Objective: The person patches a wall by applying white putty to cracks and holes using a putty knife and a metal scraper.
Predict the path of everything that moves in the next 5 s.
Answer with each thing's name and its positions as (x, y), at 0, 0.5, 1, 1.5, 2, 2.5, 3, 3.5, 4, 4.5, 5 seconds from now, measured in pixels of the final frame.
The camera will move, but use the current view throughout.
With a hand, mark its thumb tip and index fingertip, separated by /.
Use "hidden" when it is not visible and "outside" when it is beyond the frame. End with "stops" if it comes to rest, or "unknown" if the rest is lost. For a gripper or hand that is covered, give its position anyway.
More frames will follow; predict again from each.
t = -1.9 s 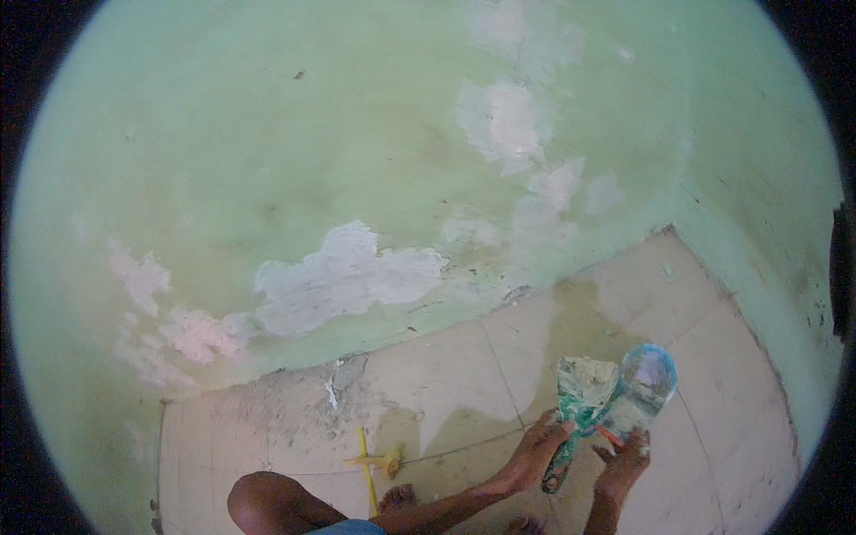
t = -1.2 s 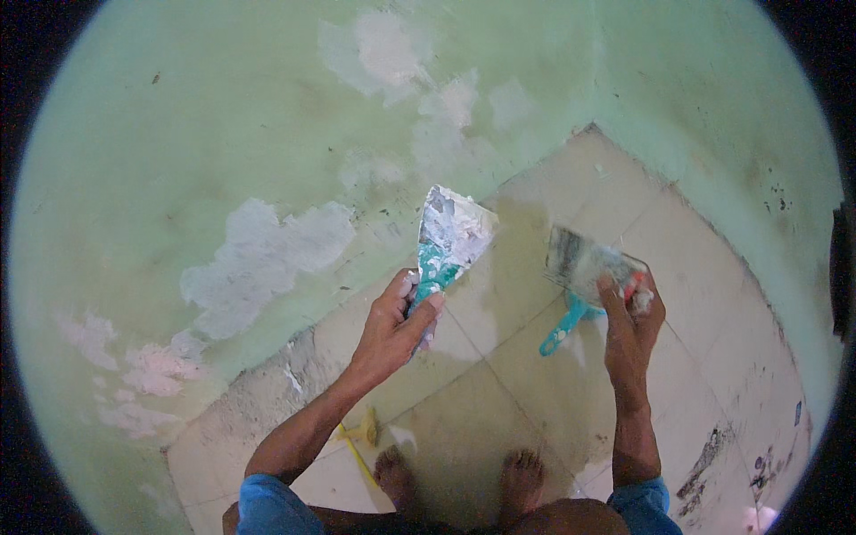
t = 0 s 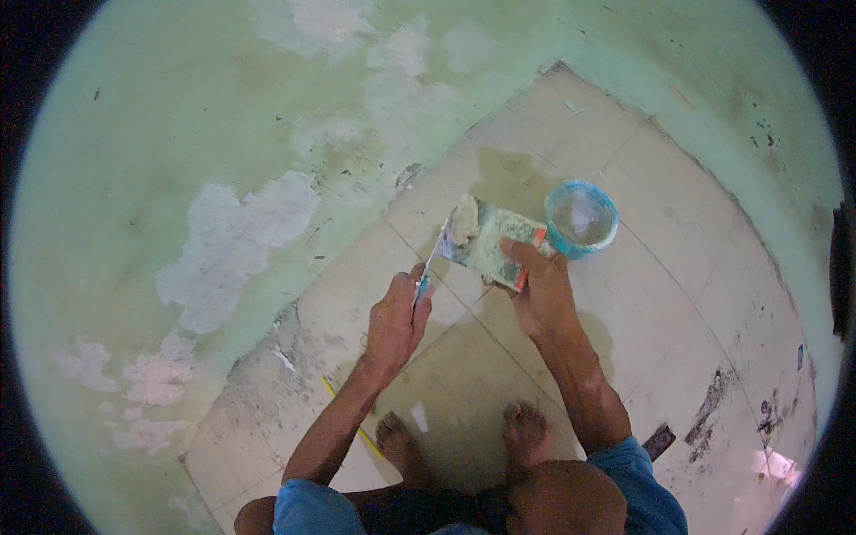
putty knife with teal handle: (427, 272) (426, 289) (428, 274) (401, 265) (307, 246) (299, 202) (348, 262) (346, 298) (336, 300) stops
flat metal scraper with red edge: (491, 242) (494, 244) (515, 208) (537, 236) (497, 278) outside outside outside outside (435, 6) (386, 28)
left hand: (428, 294)/(419, 275) (428, 306)/(421, 284) (419, 306)/(416, 301) (381, 298)/(388, 307) (309, 268)/(318, 280) (297, 237)/(312, 239) (355, 289)/(360, 276) (360, 326)/(362, 318) (356, 326)/(355, 315) (353, 331)/(357, 330) (351, 331)/(356, 327)
right hand: (508, 246)/(505, 232) (514, 251)/(506, 239) (529, 234)/(533, 207) (549, 245)/(525, 219) (519, 288)/(480, 263) outside outside (428, 1)/outside outside (449, 21)/(416, 7) (396, 45)/(367, 22)

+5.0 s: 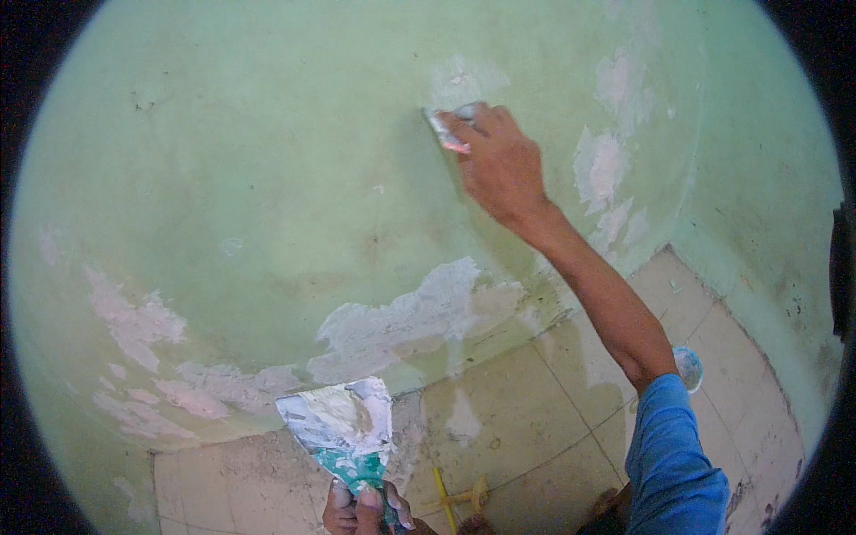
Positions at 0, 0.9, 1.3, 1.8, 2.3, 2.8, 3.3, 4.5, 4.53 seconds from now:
putty knife with teal handle: (348, 449) (351, 460) (401, 432) (425, 385) (374, 386) (285, 414) (308, 486) (361, 411) (366, 420)
flat metal scraper with red edge: (459, 127) (475, 107) (518, 113) (494, 96) (473, 169) (381, 332) (360, 417) (464, 354) (469, 362)
left hand: (369, 489)/(374, 483) (370, 493)/(377, 490) (416, 478)/(420, 467) (450, 423)/(448, 410) (446, 371)/(416, 376) (337, 389)/(329, 402) (347, 469)/(336, 475) (431, 404)/(398, 403) (429, 408)/(399, 407)
right hand: (467, 151)/(439, 116) (484, 131)/(468, 95) (541, 139)/(514, 115) (510, 107)/(484, 88) (501, 180)/(478, 181) (445, 310)/(436, 314) (612, 376)/(605, 376) (568, 216)/(554, 210) (574, 202)/(561, 196)

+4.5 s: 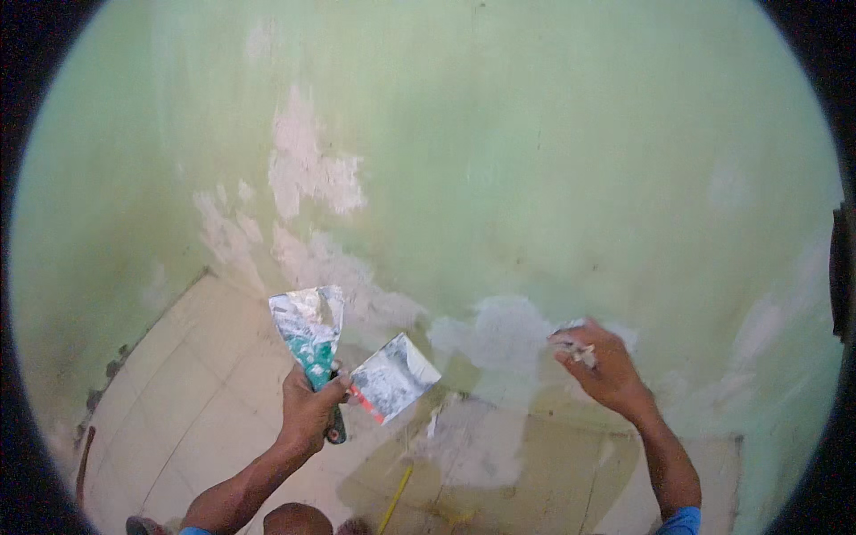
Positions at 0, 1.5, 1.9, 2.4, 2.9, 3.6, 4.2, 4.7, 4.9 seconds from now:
putty knife with teal handle: (313, 349) (332, 361) (337, 367) (334, 305) (353, 277) (373, 305) (396, 324) (402, 347) (367, 345)
flat metal scraper with red edge: (393, 379) (411, 397) (415, 406) (418, 356) (440, 316) (454, 366) (489, 389) (491, 430) (451, 435)
left hand: (346, 375)/(336, 361) (365, 392)/(356, 380) (366, 396)/(358, 383) (361, 343)/(354, 332) (374, 306)/(374, 298) (393, 345)/(391, 328) (421, 369)/(417, 342) (423, 396)/(416, 381) (395, 403)/(395, 379)
right hand: (554, 347)/(554, 336) (539, 250)/(531, 196) (568, 504)/(577, 481) outside unknown

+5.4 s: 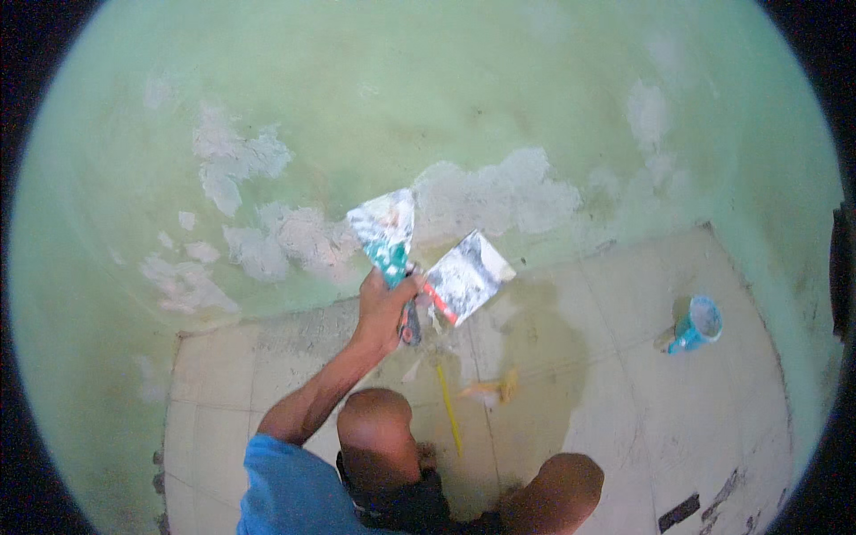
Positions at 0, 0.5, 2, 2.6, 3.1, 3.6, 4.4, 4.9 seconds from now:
putty knife with teal handle: (388, 250) (369, 274) (358, 308) (355, 312) (353, 312) (358, 308) (366, 295) (371, 284)
flat metal scraper with red edge: (467, 277) (435, 276) (398, 273) (402, 281) (397, 277) (404, 270) (417, 261) (422, 249)
grey piece of sandpaper: hidden (664, 264) (601, 46) (564, 53) (563, 37) (558, 22) (562, 17) (569, 215)
left hand: (417, 278)/(409, 268) (409, 287)/(392, 283) (389, 293)/(367, 305) (392, 298)/(369, 308) (388, 298)/(368, 306) (393, 292)/(369, 301) (402, 281)/(381, 292) (406, 274)/(389, 281)
right hand: (613, 496)/(624, 491) (675, 266)/(681, 249) (590, 36)/(584, 19) (557, 64)/(549, 43) (549, 48)/(544, 25) (540, 35)/(536, 14) (544, 39)/(539, 15) (524, 156)/(513, 143)

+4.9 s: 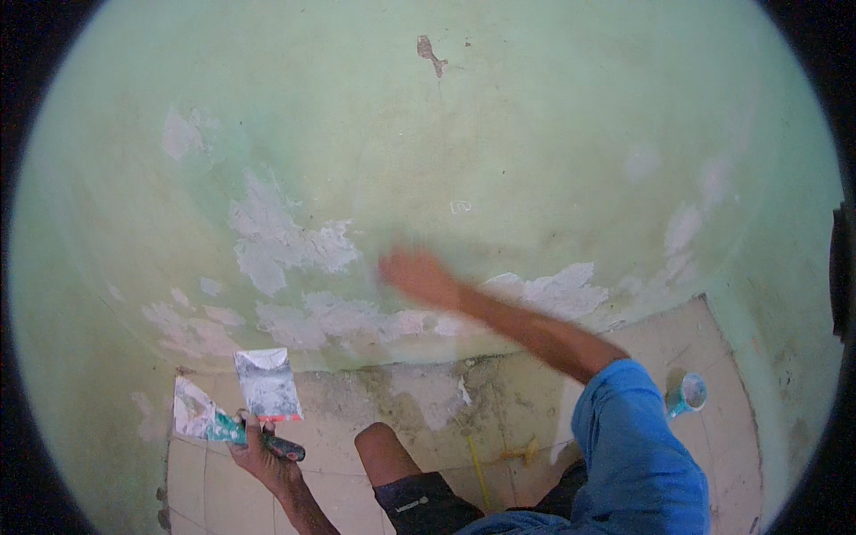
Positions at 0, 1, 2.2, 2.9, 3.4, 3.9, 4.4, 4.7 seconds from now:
putty knife with teal handle: (217, 424) (266, 397) (300, 420) (295, 419) stops
flat metal scraper with red edge: (269, 385) (373, 315) outside (374, 76) (342, 70) (345, 50) (311, 37) (373, 89)
grey piece of sandpaper: (427, 349) (415, 495) stops
left hand: (248, 417)/(237, 417) (306, 404)/(301, 402) (323, 432)/(323, 436) (316, 429)/(319, 436) stops
right hand: (407, 260)/(395, 243) (378, 350)/(375, 327) (364, 10)/outside (400, 73)/(366, 55) (377, 88)/(332, 79) (382, 63)/(322, 54) (344, 38)/(298, 31) (396, 101)/(350, 87)

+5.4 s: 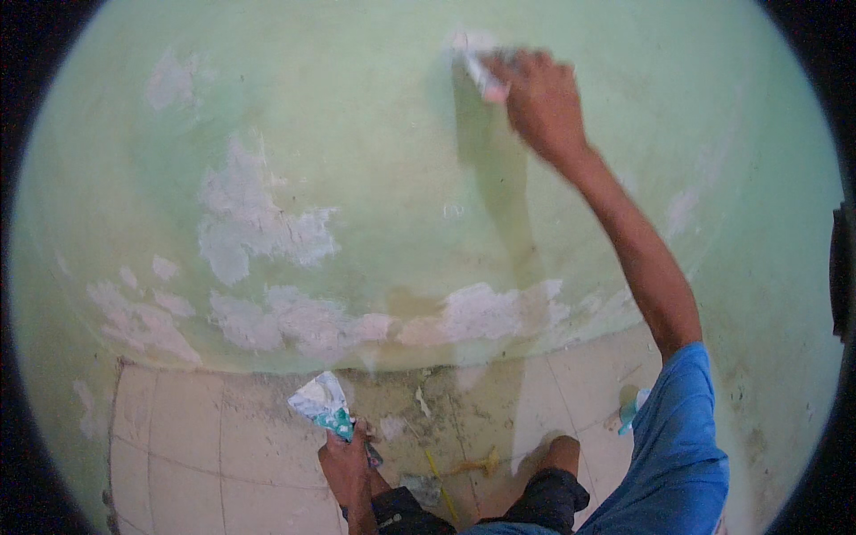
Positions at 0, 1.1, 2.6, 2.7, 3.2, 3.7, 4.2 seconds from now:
flat metal scraper with red edge: (488, 74) (501, 233) (443, 296) (437, 301) (381, 291) (354, 180) (462, 414)
left hand: (358, 429)/(354, 435) (359, 425)/(353, 428) (356, 423)/(349, 425) (357, 424)/(350, 425) (363, 429)/(353, 425) (368, 419)/(359, 414) (365, 422)/(357, 416)
right hand: (509, 91)/(476, 58) (509, 234)/(513, 227) (441, 309)/(442, 296) (443, 310)/(444, 297) (414, 306)/(373, 292) (386, 192)/(336, 170) (468, 416)/(469, 418)

